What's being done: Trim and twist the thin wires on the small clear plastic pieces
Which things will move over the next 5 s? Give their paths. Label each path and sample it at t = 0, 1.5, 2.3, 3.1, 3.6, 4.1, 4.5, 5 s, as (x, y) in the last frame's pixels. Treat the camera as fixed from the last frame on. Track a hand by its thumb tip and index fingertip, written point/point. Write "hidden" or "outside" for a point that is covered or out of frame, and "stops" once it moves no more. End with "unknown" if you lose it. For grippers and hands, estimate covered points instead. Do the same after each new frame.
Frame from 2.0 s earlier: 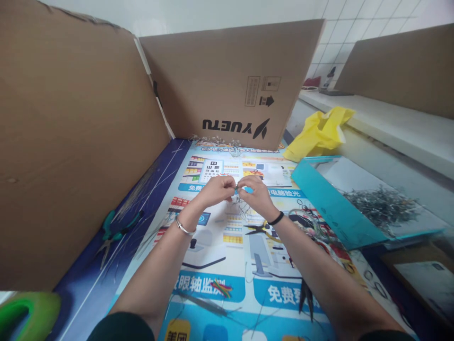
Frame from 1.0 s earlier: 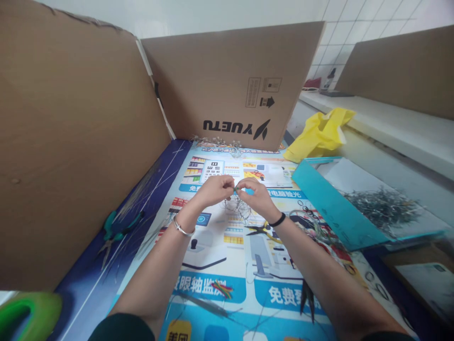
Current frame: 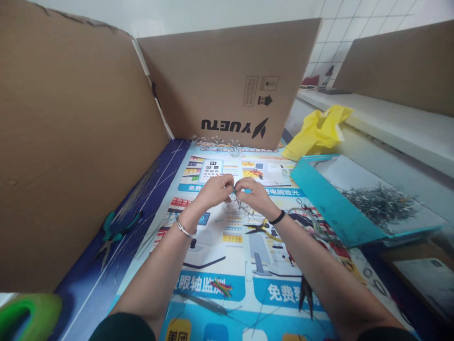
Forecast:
thin wire bundle with small clear plastic pieces: (238, 202) (237, 203) (240, 201) (235, 201) (231, 200) stops

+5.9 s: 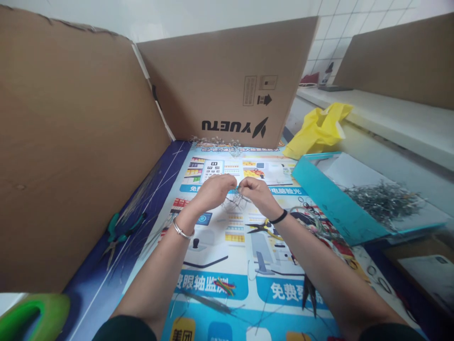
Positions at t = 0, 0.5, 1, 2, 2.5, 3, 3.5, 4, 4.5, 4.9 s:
right hand: (240, 190)/(242, 192) (236, 189)/(238, 191) (237, 190)/(239, 191) (239, 191)/(243, 187) (241, 192)/(244, 187) (238, 185)/(242, 183) (240, 186)/(241, 184) (239, 187)/(235, 185) (236, 189)/(236, 186) (237, 188)/(239, 189)

